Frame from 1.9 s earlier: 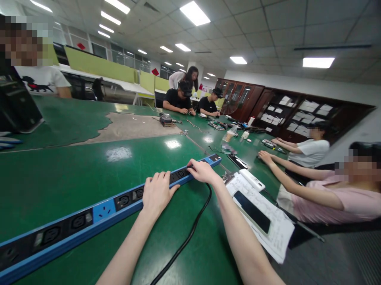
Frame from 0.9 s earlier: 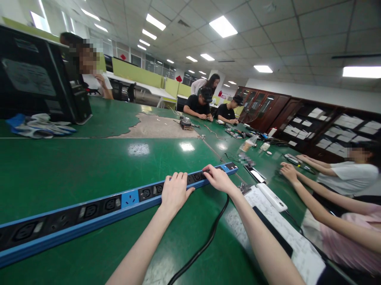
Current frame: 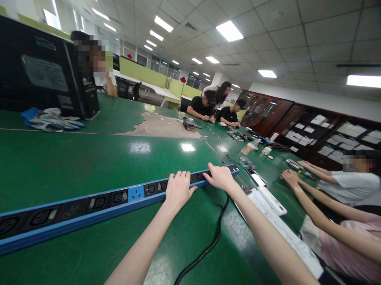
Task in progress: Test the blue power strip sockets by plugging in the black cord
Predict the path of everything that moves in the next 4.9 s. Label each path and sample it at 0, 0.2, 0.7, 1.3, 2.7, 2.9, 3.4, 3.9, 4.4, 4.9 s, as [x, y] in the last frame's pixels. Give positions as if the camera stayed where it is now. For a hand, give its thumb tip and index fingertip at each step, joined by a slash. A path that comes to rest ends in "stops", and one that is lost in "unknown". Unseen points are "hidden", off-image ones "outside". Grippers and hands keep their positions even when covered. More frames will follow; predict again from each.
black power cord with plug: [219, 225] [220, 224] [215, 223] [209, 228] [208, 230] [208, 230] [207, 230] [208, 230] [212, 231] [239, 225]
left hand: [197, 186]/[192, 175] [197, 186]/[191, 176] [196, 187]/[191, 175] [215, 184]/[212, 178] [213, 178]/[207, 174] [214, 178]/[207, 174] [213, 178]/[207, 173] [216, 181]/[208, 176] [219, 181]/[205, 183] [196, 189]/[192, 174]
right hand: [205, 173]/[210, 172] [204, 171]/[210, 175] [214, 162]/[217, 170] [217, 175]/[215, 179] [288, 248]/[280, 233] [287, 248]/[278, 232] [288, 248]/[278, 232] [289, 221]/[285, 215] [214, 190]/[212, 175] [243, 163]/[238, 164]

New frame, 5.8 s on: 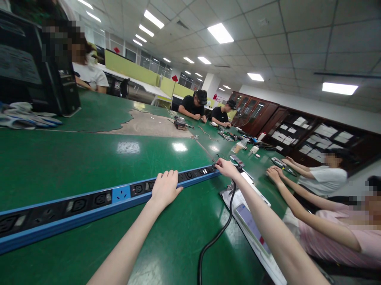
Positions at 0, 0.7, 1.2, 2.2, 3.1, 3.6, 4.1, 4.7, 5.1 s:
right hand: [216, 165]/[218, 165] [214, 169]/[215, 168] [211, 169]/[214, 167] [216, 170]/[214, 168] [214, 166]/[216, 169] [217, 157]/[220, 161] [224, 160]/[226, 164] [218, 165]/[221, 165] [216, 165]/[220, 166]

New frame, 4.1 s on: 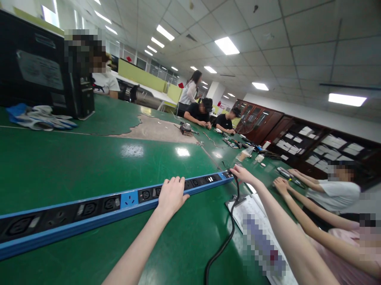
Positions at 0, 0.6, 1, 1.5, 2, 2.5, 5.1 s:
right hand: [232, 169]/[234, 173] [225, 174]/[228, 174] [223, 174]/[227, 174] [225, 174]/[227, 176] stops

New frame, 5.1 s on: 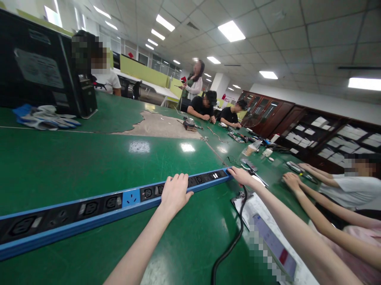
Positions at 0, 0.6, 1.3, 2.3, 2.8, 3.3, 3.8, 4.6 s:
black power cord with plug: [242, 225] [240, 222] [240, 222] [238, 221] [241, 225] [242, 222] [239, 221] [234, 218]

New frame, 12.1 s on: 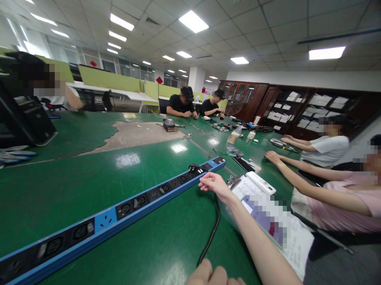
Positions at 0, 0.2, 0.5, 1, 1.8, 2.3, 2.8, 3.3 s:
right hand: [202, 180]/[202, 181] [197, 188]/[197, 190] [190, 202]/[186, 198] [187, 204]/[188, 204] [195, 180]/[194, 180] [192, 173]/[190, 164] [194, 169]/[196, 161] [200, 168]/[200, 161]

